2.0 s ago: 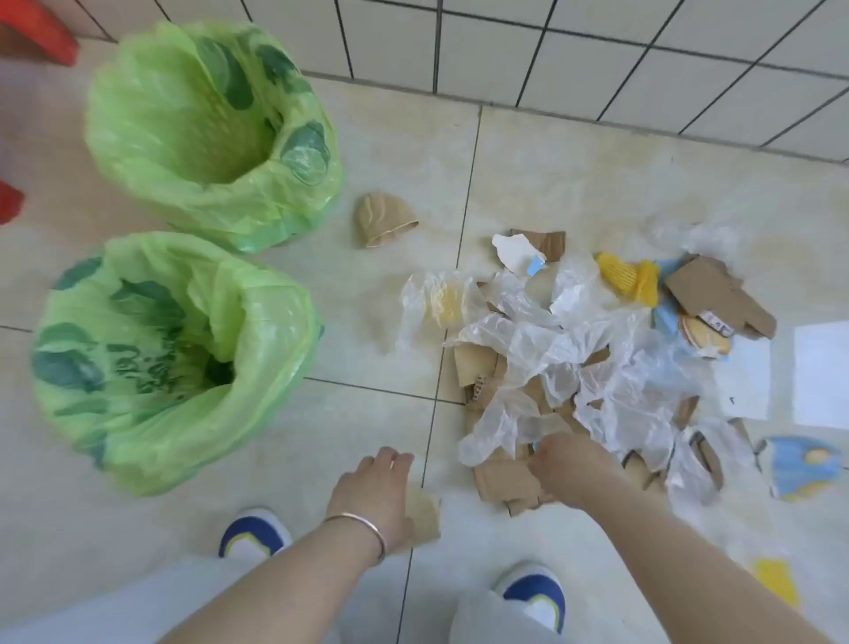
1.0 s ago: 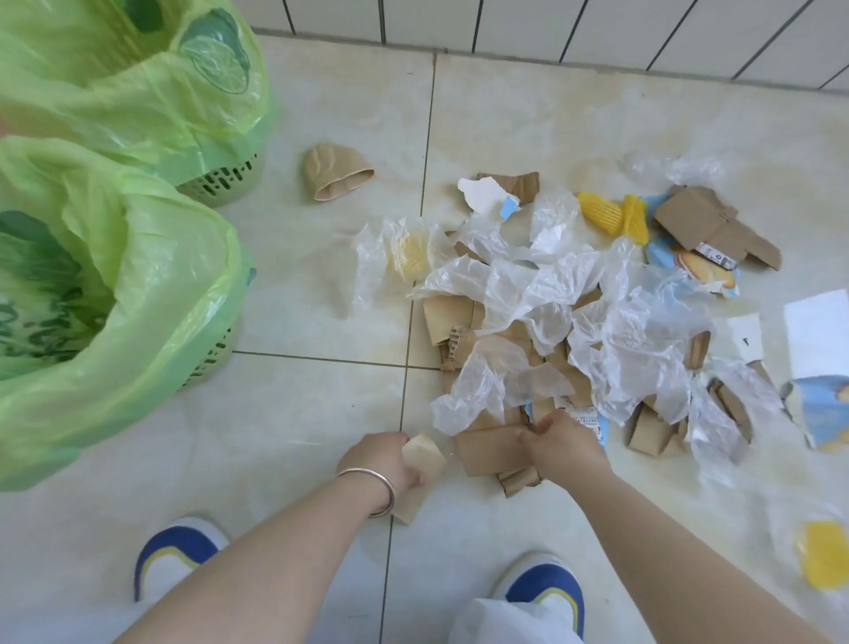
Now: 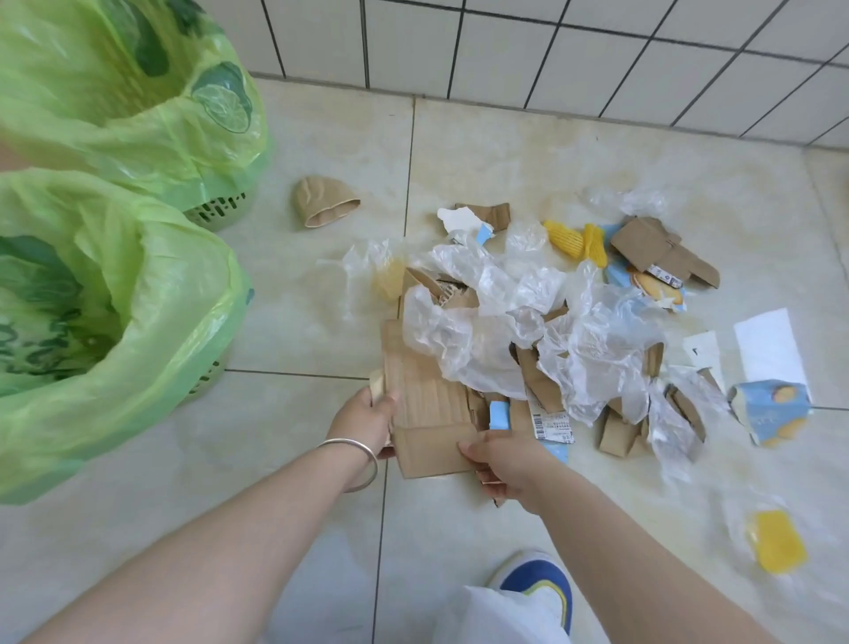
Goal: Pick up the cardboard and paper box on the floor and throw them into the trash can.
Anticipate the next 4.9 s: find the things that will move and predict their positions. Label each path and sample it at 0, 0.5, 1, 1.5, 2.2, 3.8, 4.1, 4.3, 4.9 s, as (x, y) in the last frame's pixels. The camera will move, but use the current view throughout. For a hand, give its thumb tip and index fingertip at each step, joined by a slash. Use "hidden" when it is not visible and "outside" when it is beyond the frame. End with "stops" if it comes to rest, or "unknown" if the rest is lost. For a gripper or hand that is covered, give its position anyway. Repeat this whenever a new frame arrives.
rectangular cardboard piece with flap: (427, 398) (420, 407) (438, 414) (435, 411) (293, 317) (152, 327) (141, 320) (101, 290) (101, 290)
torn cardboard piece with white label: (541, 418) (534, 410) (535, 414) (532, 407) (450, 319) (158, 337) (95, 328) hidden hidden
left hand: (396, 390)/(403, 393) (415, 399)/(410, 395) (434, 402)/(428, 401) (431, 400)/(424, 398) (267, 318)/(271, 288) (106, 333)/(121, 339) (115, 312)/(96, 334) (29, 256)/outside (408, 332)/(425, 327)
right hand: (457, 444)/(474, 452) (526, 426)/(521, 437) (528, 413)/(521, 434) (523, 402)/(526, 413) (486, 326)/(478, 313) (155, 312)/(181, 312) (104, 288)/(133, 300) (42, 242)/(89, 214) (494, 394)/(475, 365)

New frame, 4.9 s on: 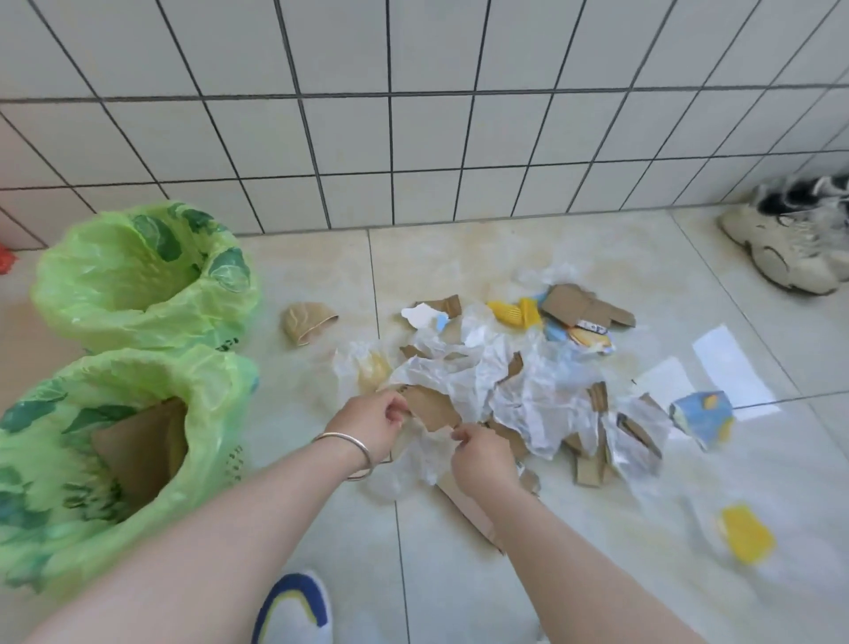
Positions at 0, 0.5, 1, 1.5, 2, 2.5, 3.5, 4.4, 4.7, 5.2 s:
creased cardboard piece with printed edge: (427, 406) (419, 396) (443, 378) (432, 383) (428, 412) (393, 413) (384, 388) outside (73, 468) (150, 466)
small cardboard scrap with sticker: hidden (416, 349) (416, 349) (416, 349) (416, 349) (411, 343) (423, 322) (20, 402) (79, 425) (156, 447)
crumpled clear plastic film: (464, 372) (464, 372) (473, 317) (481, 329) stops
left hand: (394, 416)/(406, 409) (408, 401)/(408, 381) (438, 385)/(412, 359) (416, 399)/(366, 400) (411, 408)/(407, 408) (375, 407)/(375, 400) (364, 387)/(362, 378) outside (87, 457)/(77, 457) (147, 464)/(145, 470)
right hand: (469, 451)/(452, 431) (430, 415)/(423, 397) (468, 374)/(471, 336) (431, 388)/(464, 355) (450, 378)/(467, 392) (418, 350)/(440, 347) (428, 335)/(436, 341) (29, 429)/(71, 406) (107, 458)/(124, 421) (177, 476)/(205, 444)

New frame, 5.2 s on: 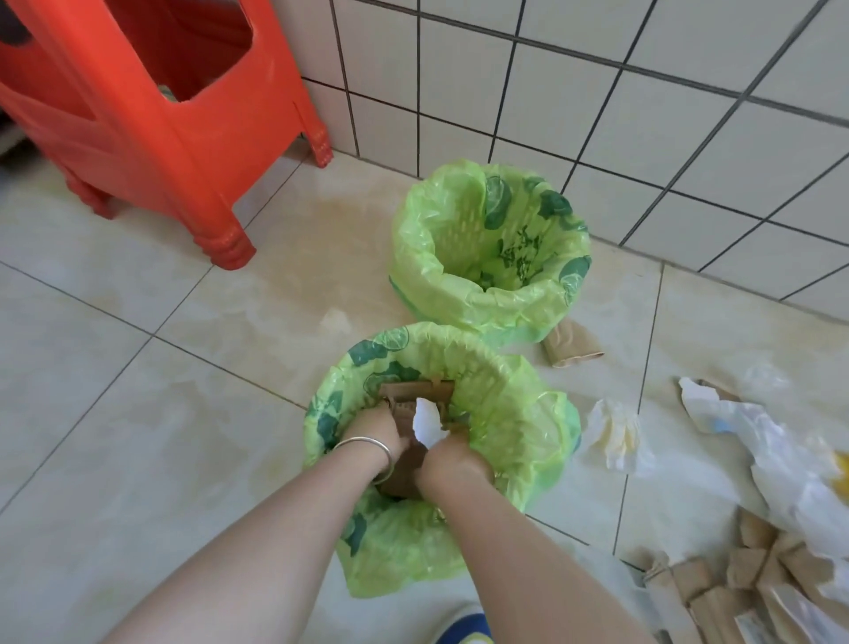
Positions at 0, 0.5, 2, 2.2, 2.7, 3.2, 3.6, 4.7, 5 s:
creased cardboard piece with printed edge: (409, 432) (423, 479) hidden hidden hidden hidden hidden hidden hidden
crushed brown paper cup: (572, 344) (572, 344) (571, 353) (586, 358) (686, 388) (724, 413) (724, 427) (716, 568) (693, 558)
white and brown paper scraps: (706, 398) (706, 398) (706, 398) (706, 398) (741, 405) (739, 426) (708, 461) (691, 613) (672, 602)
left hand: (411, 431)/(400, 431) (458, 374)/(463, 370) (587, 367)/(563, 324) (599, 360)/(572, 331) (694, 379)/(687, 377) (738, 398)/(725, 394) (728, 413)/(731, 418) (729, 570)/(721, 559) (707, 559)/(697, 548)
right hand: (431, 459)/(452, 433) (471, 419)/(469, 411) (678, 425)/(673, 402) (684, 423)/(682, 398) (749, 419)/(752, 397) (766, 430)/(764, 411) (754, 442)/(749, 433) outside/(785, 602) outside/(812, 602)

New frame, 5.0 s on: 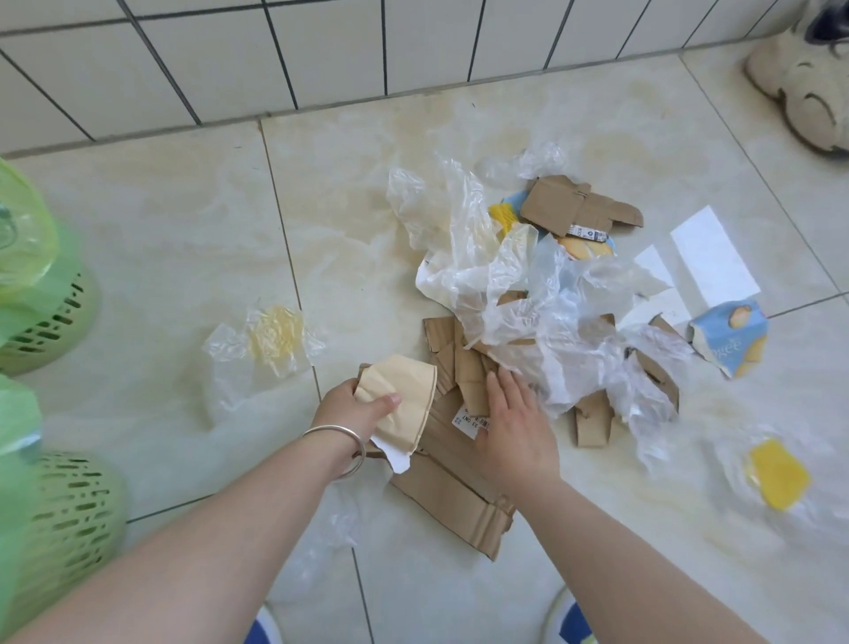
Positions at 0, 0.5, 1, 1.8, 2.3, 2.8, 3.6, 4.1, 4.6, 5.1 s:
crushed brown paper cup: (399, 398) (418, 391) (423, 383) (424, 368) (361, 334) outside outside outside outside outside
white and brown paper scraps: (394, 454) (411, 441) (417, 429) (420, 419) (360, 409) outside outside hidden hidden hidden
long folded cardboard piece: (475, 372) (490, 361) (493, 352) (497, 348) (557, 292) outside outside outside outside outside
left hand: (398, 395)/(389, 391) (416, 385)/(407, 379) (422, 378)/(413, 370) (422, 358)/(410, 352) (356, 329)/(344, 319) outside outside outside outside outside
right hand: (483, 417)/(492, 361) (489, 396)/(516, 326) (480, 361)/(523, 321) (551, 321)/(543, 318) (546, 243)/(558, 242) outside outside outside outside outside

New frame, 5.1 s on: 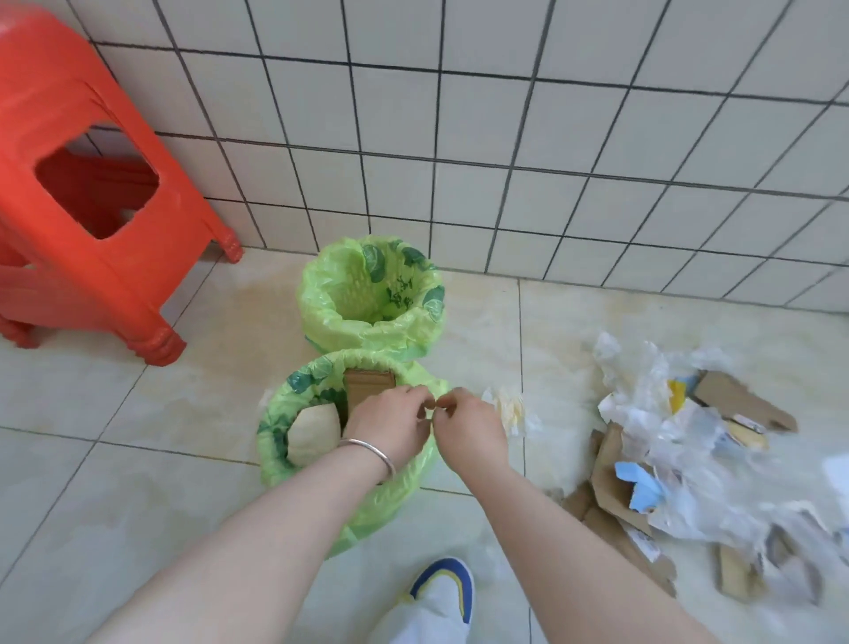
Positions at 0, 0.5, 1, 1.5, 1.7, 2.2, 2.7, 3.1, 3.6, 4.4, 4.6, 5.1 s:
wide corrugated cardboard panel: (613, 475) (613, 475) (613, 475) (620, 469) (624, 466) (609, 472) (553, 450) (555, 458) (562, 446) (578, 439) (578, 439) (570, 429)
torn blue paper box scrap: (639, 485) (638, 481) (636, 477) (641, 484) (641, 485) (602, 473) (545, 447) (548, 454) (555, 443) (571, 435) (571, 436) (566, 426)
white box piece with cardboard scraps: hidden hidden hidden hidden hidden (672, 405) (672, 405) (642, 399) (646, 402) (639, 395) (639, 398) (648, 408)
left hand: (425, 410)/(434, 401) (630, 444)/(634, 444) (593, 462)/(586, 453) (606, 460)/(601, 465) (607, 453)/(607, 456) (618, 467)/(594, 475) (541, 438)/(538, 442) (542, 446)/(538, 451) (549, 435)/(546, 444) (562, 430)/(567, 436) (563, 430)/(566, 436) (556, 421)/(559, 430)
right hand: (445, 411)/(437, 401) (649, 448)/(631, 440) (645, 496)/(644, 476) (638, 499)/(663, 481) (642, 502)/(657, 476) (605, 492)/(602, 470) (613, 475)/(607, 461) (582, 467)/(604, 438) (616, 440)/(624, 439) (622, 419)/(629, 415) (621, 422)/(630, 420) (636, 422)/(647, 423)

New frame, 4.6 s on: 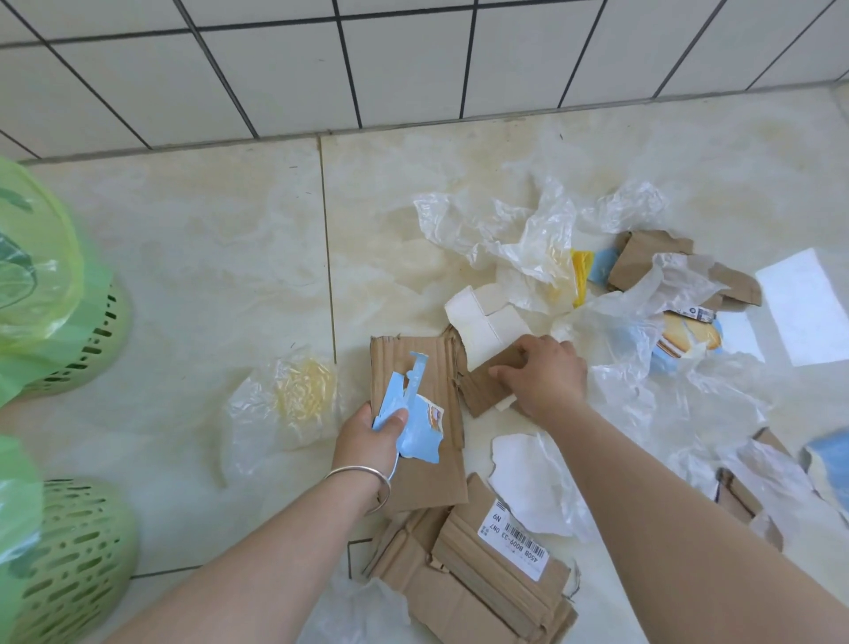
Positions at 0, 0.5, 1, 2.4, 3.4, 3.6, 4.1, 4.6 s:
wide corrugated cardboard panel: (418, 422) (393, 420) (266, 407) outside outside outside outside hidden
torn blue paper box scrap: (410, 414) (389, 412) (263, 396) outside hidden hidden hidden hidden
white box piece with cardboard scraps: (491, 353) (495, 389) (308, 432) outside outside outside outside hidden
flattened cardboard box with barcode label: (478, 564) (478, 564) (478, 564) (478, 564) (478, 564) (478, 564) (478, 564) (472, 590)
left hand: (399, 406)/(401, 419) (376, 404)/(374, 426) (249, 380)/(224, 437) outside outside outside (370, 573)/(392, 537) (414, 580)/(423, 553)
right hand: (496, 361)/(513, 351) (509, 371)/(527, 367) (394, 331)/(461, 277) outside outside outside (556, 568)/(534, 548) (538, 592)/(523, 556)

